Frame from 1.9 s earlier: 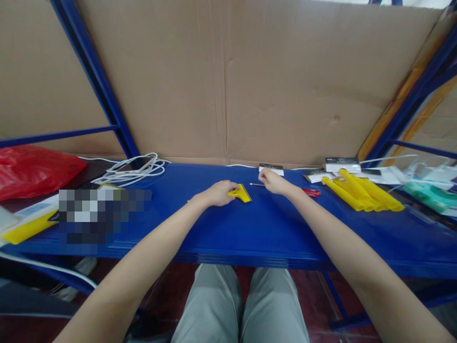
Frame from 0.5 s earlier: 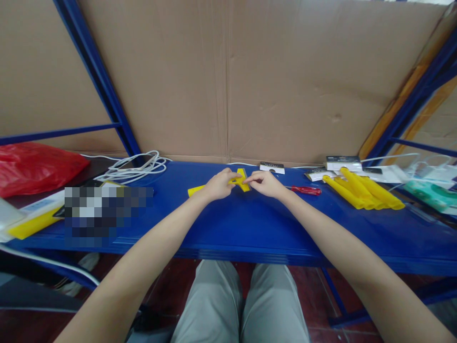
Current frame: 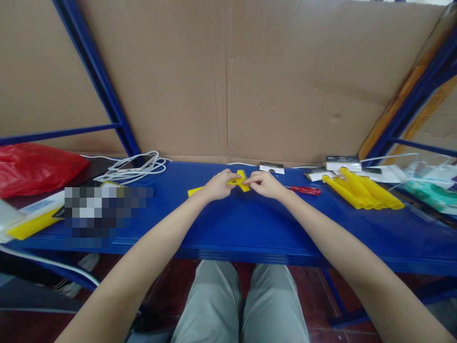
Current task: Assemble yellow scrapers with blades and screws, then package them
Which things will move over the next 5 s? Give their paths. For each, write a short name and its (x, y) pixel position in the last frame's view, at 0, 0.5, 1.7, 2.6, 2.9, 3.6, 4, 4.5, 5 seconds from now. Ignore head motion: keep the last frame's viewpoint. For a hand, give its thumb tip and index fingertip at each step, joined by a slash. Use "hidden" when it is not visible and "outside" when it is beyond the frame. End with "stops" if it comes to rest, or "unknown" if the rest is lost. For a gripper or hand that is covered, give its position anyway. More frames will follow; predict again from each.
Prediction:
yellow plastic scraper: (224, 186) (228, 186) (229, 187) (230, 188) (230, 188) (231, 187) (229, 192) (233, 197) (232, 200)
left hand: (233, 185)/(242, 179) (235, 186)/(244, 181) (237, 189)/(246, 184) (237, 190)/(247, 186) (237, 190)/(247, 186) (239, 189)/(248, 184) (246, 181)/(249, 170) (247, 186)/(246, 179) (248, 190)/(247, 186)
right hand: (252, 182)/(241, 185) (281, 170)/(274, 168) (284, 181)/(279, 181) (280, 181)/(281, 181) (280, 182)/(282, 182) (284, 183)/(281, 183) (281, 182)/(278, 182) (254, 170)/(254, 172) (247, 180)/(248, 181)

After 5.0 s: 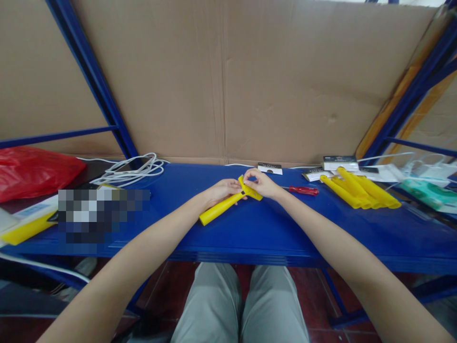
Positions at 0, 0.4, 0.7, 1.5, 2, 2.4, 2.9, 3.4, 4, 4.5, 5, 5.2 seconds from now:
yellow plastic scraper: (230, 201) (230, 202) (230, 202) (230, 204) (230, 203) (225, 197) (215, 194) (214, 193) (216, 196) stops
red-handled screwdriver: (286, 188) (286, 188) (286, 188) (286, 188) (286, 188) (286, 188) (284, 188) (285, 187) (271, 176) stops
left hand: (245, 191)/(244, 187) (245, 191)/(245, 189) (245, 192)/(244, 188) (246, 195)/(246, 192) (245, 193)/(244, 185) (240, 185)/(235, 177) (228, 180)/(225, 171) (228, 179)/(224, 171) (231, 182)/(227, 172) (234, 183)/(229, 174) stops
right hand: (245, 181)/(246, 182) (245, 184)/(246, 184) (246, 184)/(247, 182) (242, 188)/(242, 184) (242, 185)/(242, 183) (252, 181)/(251, 178) (287, 191)/(292, 190) (287, 191)/(292, 191) (278, 182)/(281, 178) stops

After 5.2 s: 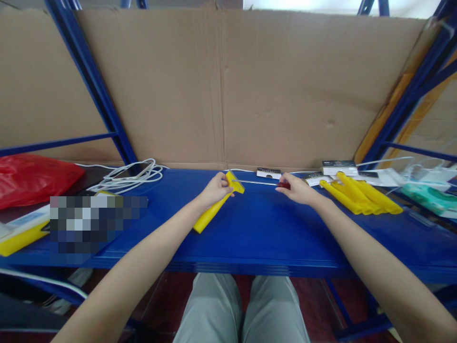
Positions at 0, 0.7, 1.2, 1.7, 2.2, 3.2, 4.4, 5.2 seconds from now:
red-handled screwdriver: (271, 184) (269, 184) (264, 189) (263, 192) (264, 191) stops
left hand: (233, 189)/(230, 181) (227, 187)/(226, 180) (221, 187)/(222, 180) stops
right hand: (277, 188)/(281, 184) (275, 187)/(279, 186) (268, 191)/(273, 196) (266, 201)/(273, 195) (270, 199)/(274, 194) (272, 196)/(277, 193) (269, 195)/(273, 195) (271, 193)/(274, 191)

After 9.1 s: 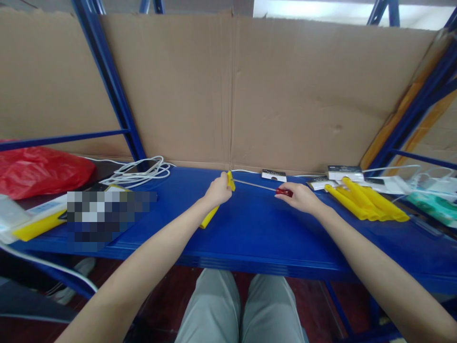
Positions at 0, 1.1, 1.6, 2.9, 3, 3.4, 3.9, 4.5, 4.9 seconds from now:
yellow plastic scraper: (218, 200) (218, 200) (218, 200) (218, 200) (218, 201) (219, 201) (219, 201) (229, 198) (233, 195)
red-handled screwdriver: (270, 189) (271, 189) (270, 190) (271, 193) (271, 194) (270, 196) (272, 193) (283, 192) (290, 192)
left hand: (227, 187)/(228, 180) (227, 187)/(228, 180) (228, 187)/(228, 181) (227, 187)/(227, 180) (227, 187)/(227, 180) (228, 188)/(228, 180) (233, 189)/(231, 180) (236, 195)/(237, 180) (238, 195)/(236, 184)
right hand: (277, 194)/(278, 194) (277, 196)/(279, 194) (276, 196)/(278, 193) (274, 199)/(278, 200) (273, 201)/(278, 202) (273, 203)/(279, 205) (274, 199)/(281, 202) (287, 195)/(287, 195) (295, 194)/(296, 196)

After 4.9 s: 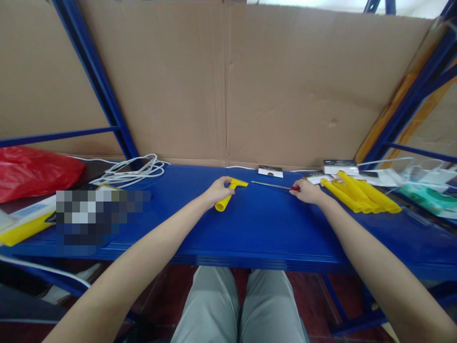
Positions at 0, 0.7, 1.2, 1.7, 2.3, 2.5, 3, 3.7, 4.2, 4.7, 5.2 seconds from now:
yellow plastic scraper: (228, 192) (240, 194) (238, 191) (239, 189) (241, 186) (240, 188) (241, 187) (243, 185) (227, 175) (236, 179) (247, 184)
black and white packaging card: (270, 171) (270, 171) (270, 171) (269, 170) (273, 163) (277, 163) (270, 163) (265, 165) (257, 170) (247, 181) (246, 179)
left hand: (233, 192)/(232, 181) (242, 194)/(242, 183) (240, 190)/(239, 181) (245, 195)/(244, 185) (251, 200)/(247, 185) (245, 190)/(243, 182) (249, 205)/(249, 188) (248, 198)/(254, 189) (236, 183)/(238, 173) (238, 193)/(247, 181) (233, 170)/(249, 177)
right hand: (291, 190)/(292, 191) (293, 186)/(294, 183) (277, 179)/(282, 178) (270, 174)/(281, 170) (276, 167)/(283, 160) (282, 170)/(286, 162) (277, 171)/(280, 169) (274, 170)/(275, 170) (267, 171)/(268, 172) (258, 179)/(262, 178) (256, 180)/(261, 178)

